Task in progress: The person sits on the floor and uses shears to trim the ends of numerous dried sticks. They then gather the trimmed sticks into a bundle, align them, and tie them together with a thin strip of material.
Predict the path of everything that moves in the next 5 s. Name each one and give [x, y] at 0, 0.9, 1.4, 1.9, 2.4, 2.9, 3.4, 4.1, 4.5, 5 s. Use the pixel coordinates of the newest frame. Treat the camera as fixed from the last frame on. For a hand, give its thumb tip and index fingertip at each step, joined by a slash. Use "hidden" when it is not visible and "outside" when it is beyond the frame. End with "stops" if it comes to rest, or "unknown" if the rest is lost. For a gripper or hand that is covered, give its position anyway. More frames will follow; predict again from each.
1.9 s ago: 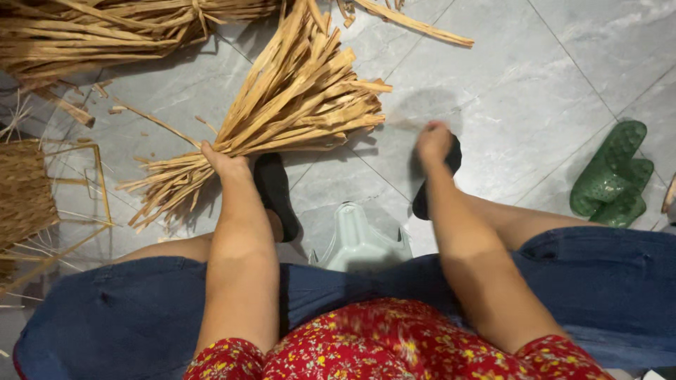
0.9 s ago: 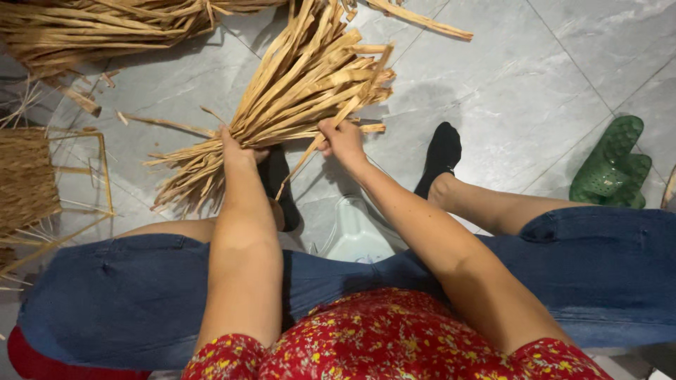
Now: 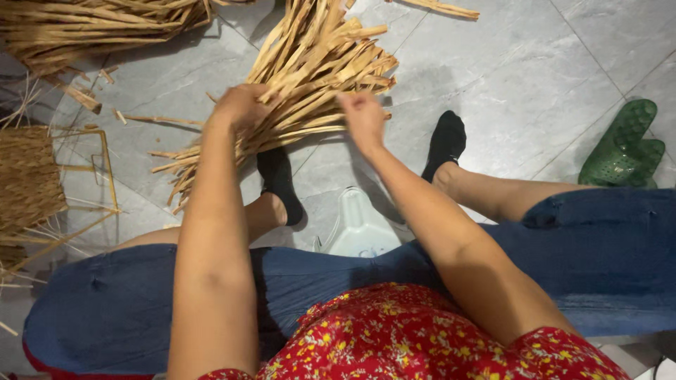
bundle of dried sticks: [290, 100] [280, 113] [286, 116] [276, 122] [270, 126] [269, 123] [277, 124] [272, 133] [279, 131] [269, 135]
left hand: [268, 113]/[275, 96] [331, 106]/[288, 34] [334, 105]/[295, 35] [337, 121]/[318, 59] [341, 125]/[320, 59] [328, 120]/[301, 52] [324, 94]/[282, 22] [348, 132]/[315, 64] [353, 131]/[320, 52] [349, 132]/[329, 63]
right hand: [337, 93]/[349, 99] [388, 75]/[391, 77] [348, 109]/[340, 117] [410, 77]/[409, 88] [373, 17]/outside [346, 92]/[323, 60] [345, 95]/[325, 63] [371, 9]/outside [438, 43]/[424, 39] [397, 45]/[406, 28]

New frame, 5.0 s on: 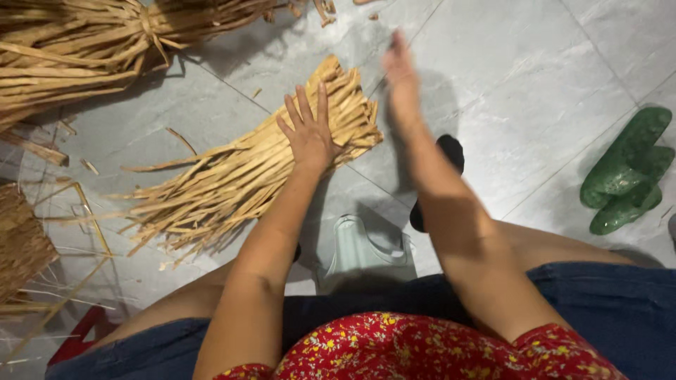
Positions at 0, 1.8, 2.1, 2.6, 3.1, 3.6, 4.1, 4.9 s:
left hand: [346, 152]/[319, 87] [342, 143]/[323, 83] [323, 151]/[305, 113] [302, 117]/[295, 89] [322, 131]/[298, 90] [314, 124]/[315, 100] [320, 129]/[318, 99] [337, 165]/[312, 91]
right hand: [388, 64]/[396, 44] [374, 0]/[365, 9] [271, 146]/[262, 131] [405, 79]/[419, 60] [378, 88]/[379, 80] [331, 119]/[344, 106] [327, 117]/[337, 111] [355, 108]/[364, 86]

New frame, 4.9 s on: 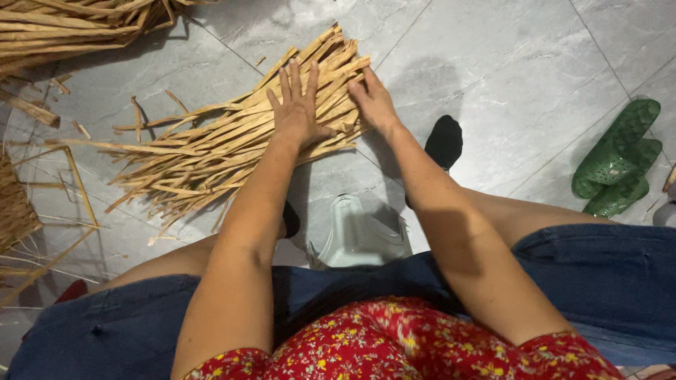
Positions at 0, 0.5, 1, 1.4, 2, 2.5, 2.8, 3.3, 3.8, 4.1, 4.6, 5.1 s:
bundle of dried sticks: [257, 129] [255, 133] [257, 131] [250, 136] [247, 139] [249, 135] [247, 142] [250, 138] [251, 140] [252, 139] [250, 134] [239, 137]
single dried stick: hidden hidden hidden hidden hidden hidden hidden hidden [382, 95] [347, 74] [275, 32] [259, 32]
left hand: [334, 140]/[311, 61] [327, 132]/[294, 60] [329, 127]/[295, 53] [343, 126]/[297, 48] [333, 125]/[316, 67] [341, 126]/[310, 66] [341, 126]/[314, 69] [332, 120]/[311, 64] [343, 127]/[311, 64] [342, 127]/[312, 62] [334, 110]/[317, 75] [330, 115]/[306, 73]
right hand: [354, 84]/[364, 62] [340, 143]/[342, 151] [351, 123]/[350, 128] [384, 123]/[381, 130] [372, 118]/[369, 120] [327, 67]/[325, 62] [331, 100]/[332, 75] [354, 120]/[347, 114] [402, 81]/[401, 74] [412, 83]/[407, 74] [324, 74]/[317, 65] [324, 72]/[318, 71]

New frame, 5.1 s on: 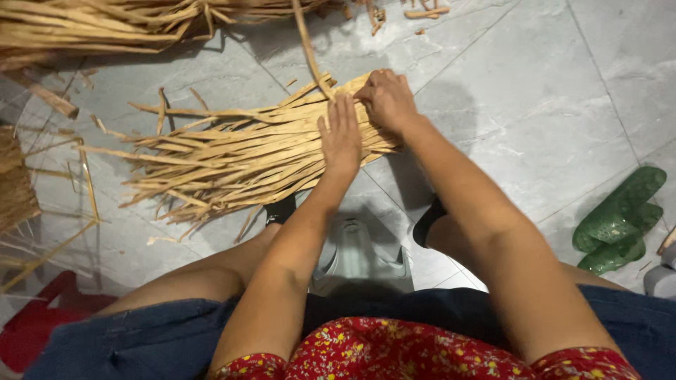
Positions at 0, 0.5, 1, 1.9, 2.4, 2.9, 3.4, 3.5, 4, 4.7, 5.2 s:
bundle of dried sticks: [269, 148] [277, 149] [285, 146] [291, 141] [290, 143] [289, 147] [291, 146] [292, 140] [454, 198] outside outside
single dried stick: [308, 51] [318, 60] [315, 59] [309, 56] [290, 63] [287, 87] [230, 68] [231, 67] hidden hidden hidden
left hand: [361, 139]/[346, 97] [365, 138]/[356, 118] [371, 152]/[358, 93] [376, 143]/[361, 74] [382, 140]/[362, 68] [377, 153]/[365, 90] [369, 118]/[370, 89] [371, 119]/[368, 86] [511, 226]/[551, 157] outside/[508, 357] outside
right hand: [364, 99]/[359, 98] [342, 82]/[338, 78] [398, 91]/[393, 81] [416, 117]/[422, 111] [433, 131]/[429, 132] [389, 136]/[385, 140] [380, 149]/[379, 139] [385, 140]/[384, 128] [548, 233]/[565, 81] outside/[618, 333] outside

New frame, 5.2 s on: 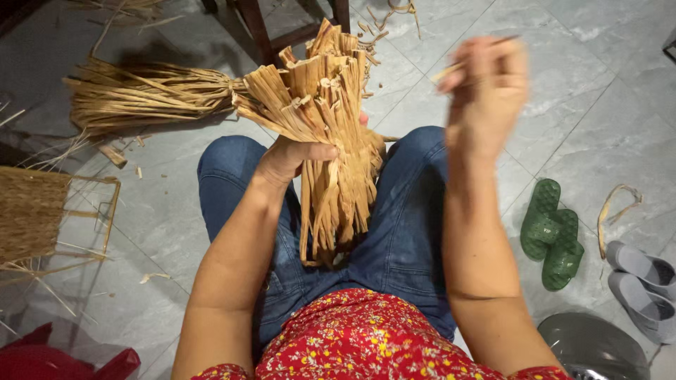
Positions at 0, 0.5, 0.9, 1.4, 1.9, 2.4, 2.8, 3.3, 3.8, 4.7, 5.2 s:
bundle of dried sticks: [330, 142] [343, 146] [378, 165] [391, 173] [392, 175] [392, 172] [392, 171] [389, 174] [386, 172] [380, 159] [363, 170]
thin dried tying strip: hidden hidden hidden hidden [461, 128] [579, 110] [498, 75] [462, 103] [374, 126] [265, 155] [416, 215]
left hand: [335, 152]/[354, 110] [362, 157]/[375, 123] [400, 185]/[393, 132] [411, 191]/[396, 131] [414, 195]/[399, 133] [419, 194]/[395, 130] [417, 193]/[396, 130] [412, 198]/[393, 132] [411, 195]/[387, 130] [402, 188]/[376, 116] [429, 182]/[409, 109]
right hand: [479, 49]/[478, 59] [377, 167]/[406, 74] [387, 196]/[426, 103] [490, 163]/[464, 100] [494, 111]/[506, 100] [465, 183]/[458, 164] [491, 147]/[467, 116] [496, 87]/[486, 70] unknown

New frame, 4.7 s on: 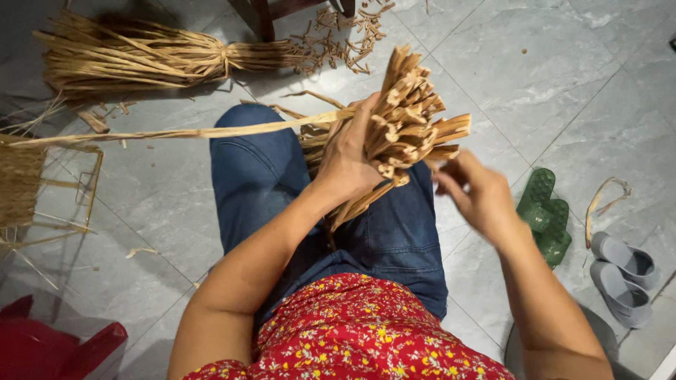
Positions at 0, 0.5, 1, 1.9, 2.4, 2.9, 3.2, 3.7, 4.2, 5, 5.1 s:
bundle of dried sticks: [378, 137] [359, 149] [347, 151] [308, 144] [275, 81] [275, 143] [263, 150] [249, 156] [251, 153] [257, 151] [258, 152]
thin dried tying strip: [254, 129] [413, 197] [370, 158] [440, 98] [492, 89] [412, 119] [399, 129] [396, 126] [396, 131] [391, 136] [394, 139]
left hand: [399, 169]/[376, 91] [427, 163]/[410, 85] [428, 148]/[412, 87] [417, 168]/[399, 84] [406, 141]/[415, 100] [408, 159]/[399, 123] [398, 137]/[390, 134] [390, 132]/[384, 129] [391, 130]/[390, 125] [391, 141]/[392, 135] [396, 144]/[391, 135]
right hand: [436, 177]/[440, 162] [414, 241]/[409, 238] [386, 178]/[376, 165] [440, 86]/[432, 88] [505, 104]/[495, 103] [412, 123]/[407, 118] [411, 114]/[406, 97] [391, 134]/[372, 95] [410, 138]/[416, 147] [396, 164]/[405, 157] [391, 135]/[398, 134]

